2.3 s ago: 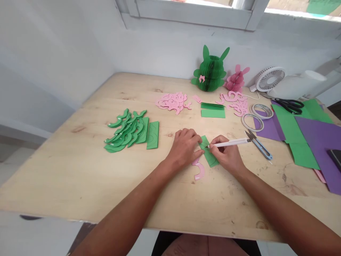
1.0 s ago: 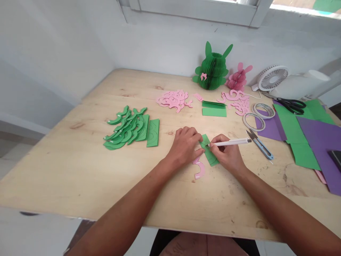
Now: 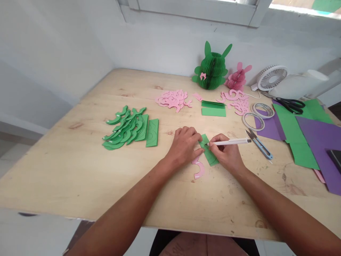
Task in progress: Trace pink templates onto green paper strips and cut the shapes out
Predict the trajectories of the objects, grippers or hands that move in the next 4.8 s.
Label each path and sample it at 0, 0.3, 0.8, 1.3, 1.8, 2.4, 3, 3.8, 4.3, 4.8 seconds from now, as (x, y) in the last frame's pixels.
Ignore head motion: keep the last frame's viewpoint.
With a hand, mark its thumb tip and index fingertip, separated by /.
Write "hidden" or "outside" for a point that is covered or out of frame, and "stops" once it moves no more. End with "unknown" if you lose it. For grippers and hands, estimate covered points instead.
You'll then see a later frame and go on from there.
white pen: (229, 143) (229, 143) (228, 143) (228, 143) (228, 143) (230, 142) (233, 145) (236, 145) (228, 148) (225, 149)
left hand: (202, 150)/(201, 144) (202, 150)/(200, 144) (202, 150)/(201, 144) (202, 150)/(200, 144) (202, 150)/(200, 144) (202, 150)/(200, 144) (199, 147)/(201, 143) (204, 157)/(207, 146) (200, 144)/(203, 141) (196, 137)/(199, 137)
right hand: (210, 145)/(211, 146) (209, 145)/(211, 146) (209, 144)/(211, 146) (209, 145)/(211, 147) (210, 145)/(212, 147) (210, 145)/(212, 147) (215, 140)/(212, 138) (225, 136)/(219, 131) (222, 138)/(216, 132) (220, 141)/(215, 133)

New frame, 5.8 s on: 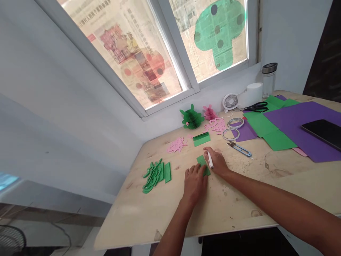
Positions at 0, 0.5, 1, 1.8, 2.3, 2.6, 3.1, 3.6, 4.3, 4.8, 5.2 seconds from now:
white pen: (210, 159) (210, 159) (212, 157) (213, 156) (214, 155) (214, 155) (215, 154) (218, 152) (218, 150) (215, 154) (217, 150)
pink wavy paper template: (192, 179) (184, 180) (176, 181) stops
green paper strip: (202, 141) (202, 141) (202, 141) (203, 139) (201, 139) (196, 149) (199, 154) (198, 155) (203, 156) (202, 160) (209, 156)
left hand: (204, 177)/(206, 167) (186, 186)/(190, 179) (207, 177)/(205, 166) (198, 148)/(196, 143) (198, 147)/(195, 143) (187, 151)/(188, 152) (187, 159)/(191, 161) (191, 163)/(194, 166) (203, 166)/(203, 167) (199, 162)/(201, 163) (199, 171)/(197, 164)
right hand: (206, 154)/(203, 150) (206, 154)/(203, 150) (206, 152)/(203, 149) (206, 151)/(204, 148) (206, 150)/(204, 147) (206, 150)/(205, 147) (204, 150)/(205, 144) (205, 149)/(206, 144) (204, 151)/(206, 145) (201, 154)/(203, 147) (207, 150)/(208, 143)

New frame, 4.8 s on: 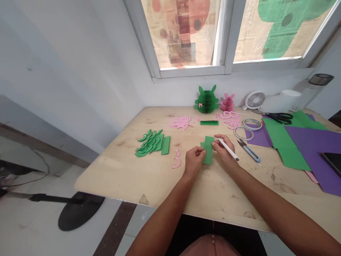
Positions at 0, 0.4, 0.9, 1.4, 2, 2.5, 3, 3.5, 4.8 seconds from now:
white pen: (228, 149) (229, 146) (219, 148) (219, 149) (221, 147) (221, 145) (223, 144) (224, 147) (218, 149)
green paper strip: (203, 147) (205, 152) (206, 151) (205, 150) (204, 147) (208, 146) (212, 146) (210, 148) (209, 150)
green paper strip: (208, 149) (215, 148) (215, 151) (215, 150) (216, 150) (214, 149) (216, 151) (212, 152) (210, 150)
left hand: (207, 150)/(208, 152) (202, 158)/(203, 151) (201, 163)/(203, 166) (196, 157)/(198, 159) (196, 155)/(198, 158) (204, 153)/(207, 153) (208, 157)/(212, 158) (204, 146)/(201, 140) (208, 144)/(208, 151)

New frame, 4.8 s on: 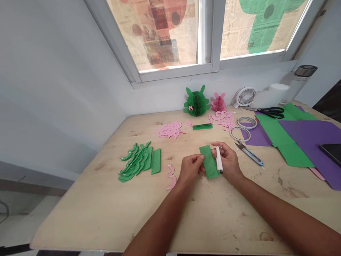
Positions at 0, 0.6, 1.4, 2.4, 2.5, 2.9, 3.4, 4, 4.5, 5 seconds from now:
white pen: (219, 159) (218, 162) (219, 161) (217, 160) (217, 159) (215, 160) (213, 160) (227, 158) (224, 181) (221, 185)
pink wavy paper template: (172, 176) (172, 176) (172, 176) (172, 176) (172, 176) (172, 177) (173, 179) (206, 163) (206, 165) (203, 164)
green paper strip: (209, 161) (208, 160) (207, 161) (194, 162) (194, 162) (194, 162) (194, 162) (194, 162) (197, 163) (179, 164)
left hand: (206, 156)/(207, 163) (205, 155)/(207, 160) (205, 155)/(206, 160) (183, 154)/(183, 146) (174, 157)/(175, 151) (169, 192)/(170, 190) (167, 195)/(171, 197) (204, 176)/(206, 178) (195, 172)/(196, 161) (181, 174)/(187, 166)
right hand: (212, 151)/(212, 146) (209, 154)/(211, 148) (208, 155)/(211, 148) (209, 154)/(212, 148) (209, 155)/(211, 149) (210, 154)/(210, 149) (212, 155)/(210, 150) (218, 152)/(216, 147) (216, 170)/(209, 163) (216, 173)/(208, 168)

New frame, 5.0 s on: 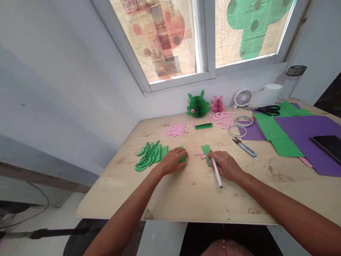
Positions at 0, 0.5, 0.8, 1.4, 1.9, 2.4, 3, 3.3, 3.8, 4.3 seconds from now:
white pen: (217, 172) (219, 166) (219, 165) (220, 163) (221, 161) (220, 163) (218, 167) stops
pink wavy paper template: (202, 156) (205, 157) (205, 156) (207, 156) (208, 154) (208, 154) (207, 157) stops
green paper strip: (181, 154) (172, 152) stops
left hand: (183, 164)/(188, 158) (196, 156)/(199, 153) (199, 156)/(198, 153) (199, 152)/(198, 153) (203, 147)/(205, 149) (202, 161)/(206, 156) (204, 167)/(208, 160) stops
right hand: (212, 163)/(206, 159) (213, 159)/(209, 153) (213, 159)/(209, 153) (214, 158)/(211, 151) (215, 157)/(211, 150) (214, 156)/(209, 150) (213, 159)/(207, 155) (214, 160)/(206, 155) stops

